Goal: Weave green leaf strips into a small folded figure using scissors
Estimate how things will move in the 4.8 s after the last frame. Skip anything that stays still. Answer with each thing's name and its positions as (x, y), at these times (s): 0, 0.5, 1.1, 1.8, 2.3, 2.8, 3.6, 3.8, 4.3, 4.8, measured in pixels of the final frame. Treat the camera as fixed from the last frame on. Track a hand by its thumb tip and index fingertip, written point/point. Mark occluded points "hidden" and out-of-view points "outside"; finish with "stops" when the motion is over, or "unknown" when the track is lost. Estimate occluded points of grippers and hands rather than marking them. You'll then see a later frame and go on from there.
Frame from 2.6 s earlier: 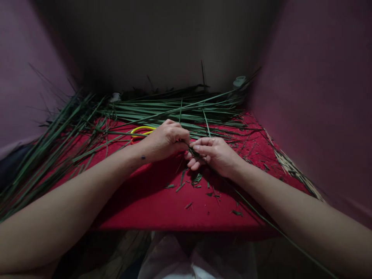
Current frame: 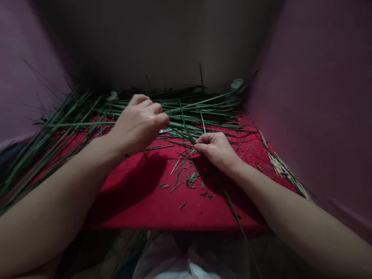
woven green leaf figure: (192, 140) (196, 133) (198, 131) (192, 134) (192, 133) (192, 133) (193, 132) (194, 131) (194, 131) (190, 134)
left hand: (165, 124)/(164, 129) (168, 126)/(164, 129) (145, 103)/(148, 105) (185, 128)/(181, 127) (182, 132)/(182, 129) (184, 130)/(185, 132) (188, 134)/(178, 143) (187, 130)/(184, 141) (184, 125)/(179, 140) (175, 131)/(174, 139)
right hand: (196, 146)/(197, 150) (198, 140)/(202, 142) (200, 138)/(204, 141) (193, 143)/(198, 145) (194, 142)/(198, 145) (194, 143)/(197, 147) (197, 141)/(197, 147) (199, 141)/(196, 146) (199, 141)/(196, 145) (195, 143)/(193, 146)

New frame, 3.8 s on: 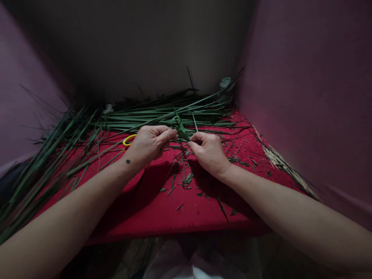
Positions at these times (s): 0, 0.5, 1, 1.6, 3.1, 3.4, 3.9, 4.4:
woven green leaf figure: (184, 133) (184, 133) (181, 136) (180, 139) (177, 147) (178, 147) (181, 145) (183, 142)
left hand: (176, 132)/(175, 144) (173, 128)/(170, 144) (166, 135)/(165, 143) (167, 132)/(169, 134) (169, 137)/(162, 136) (170, 138)/(165, 136) (181, 155)/(181, 147) (178, 141)/(181, 148)
right hand: (190, 142)/(189, 147) (191, 142)/(189, 146) (187, 145)/(185, 148) (186, 148)/(186, 151) (183, 155)/(185, 157) (184, 155)/(185, 157) (183, 154)/(185, 157) (186, 147)/(187, 149)

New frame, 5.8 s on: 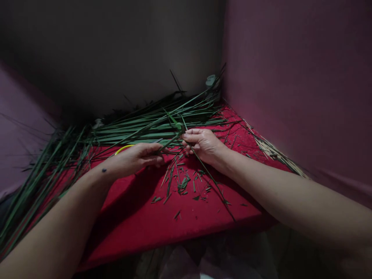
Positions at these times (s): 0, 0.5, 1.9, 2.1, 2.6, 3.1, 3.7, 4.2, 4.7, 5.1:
woven green leaf figure: (180, 129) (175, 136) (172, 144) (172, 142) (171, 142) (171, 144) (172, 143) (172, 143) (169, 144) (169, 146)
left hand: (168, 161)/(171, 160) (178, 150)/(173, 158) (175, 143)/(173, 148) (174, 143)/(173, 145) (174, 142)/(172, 141) (172, 141)/(177, 145) (179, 157)/(183, 141) (173, 144)/(170, 139) (178, 150)/(171, 139) (174, 153)/(173, 140)
right hand: (182, 136)/(186, 135) (177, 143)/(182, 143) (173, 151)/(174, 150) (175, 150)/(178, 138) (174, 151)/(175, 145) (175, 153)/(178, 148) (175, 153)/(177, 147) (177, 150)/(176, 146) (177, 150)/(175, 147) (173, 156)/(173, 149)

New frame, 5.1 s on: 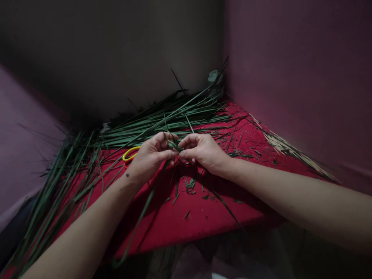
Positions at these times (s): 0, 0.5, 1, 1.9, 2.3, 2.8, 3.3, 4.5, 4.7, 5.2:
woven green leaf figure: (175, 146) (176, 146) (178, 144) (176, 150) (177, 152) (178, 151) (182, 152) stops
left hand: (180, 153)/(178, 140) (184, 154)/(178, 135) (177, 140)/(175, 146) (175, 149)/(174, 132) (180, 150)/(177, 139) (180, 148)/(173, 150) (194, 160)/(183, 166) (178, 152)/(175, 153) (180, 153)/(179, 150) (183, 157)/(177, 166)
right hand: (180, 156)/(180, 149) (178, 148)/(183, 151) (180, 146)/(184, 145) (179, 155)/(181, 150) (178, 159)/(179, 155) (179, 149)/(182, 149) (180, 149)/(184, 150) (177, 154)/(181, 155) (177, 154)/(180, 158) (178, 149)/(184, 150)

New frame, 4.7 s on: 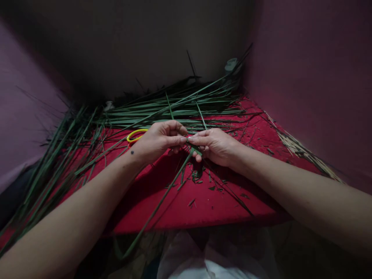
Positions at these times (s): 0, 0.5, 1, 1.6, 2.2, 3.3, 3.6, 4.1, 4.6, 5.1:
woven green leaf figure: (190, 144) (191, 141) (196, 143) (197, 141) (198, 141) (198, 140) (196, 141) (196, 139) (189, 134) (190, 133)
left hand: (190, 140)/(189, 137) (194, 144)/(186, 153) (197, 156)/(190, 158) (202, 159)/(192, 160) (201, 169)/(196, 170) (205, 152)/(200, 145) (196, 149)/(198, 144) (200, 144)/(198, 147) (190, 139)/(186, 140) (190, 136)/(186, 136)
right hand: (186, 140)/(189, 144) (188, 135)/(195, 137) (187, 134)/(193, 140) (190, 128)/(191, 128) (189, 127)/(191, 128) (191, 127)/(194, 130) (189, 131)/(194, 133) (190, 131)/(192, 134) (186, 143)/(191, 145) (190, 140)/(190, 141)

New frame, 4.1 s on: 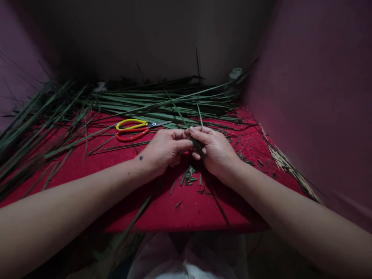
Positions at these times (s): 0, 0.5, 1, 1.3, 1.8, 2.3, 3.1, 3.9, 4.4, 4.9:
woven green leaf figure: (194, 139) (187, 133) (188, 132) (186, 132) (186, 133) (186, 133) (188, 126) (187, 124) (186, 129) (187, 129)
left hand: (196, 145)/(194, 148) (187, 138)/(183, 138) (188, 135)/(184, 135) (187, 134)/(181, 137) (187, 134)/(183, 140) (185, 137)/(183, 141) (187, 132)/(187, 128) (188, 129)/(184, 128) (186, 134)/(193, 127) (186, 135)/(188, 132)
right hand: (189, 129)/(190, 133) (183, 141)/(188, 144) (187, 139)/(187, 140) (187, 135)/(182, 141) (188, 134)/(182, 142) (186, 134)/(187, 142) (189, 132)/(190, 139) (188, 132)/(194, 125) (188, 134)/(191, 131) (190, 132)/(189, 129)

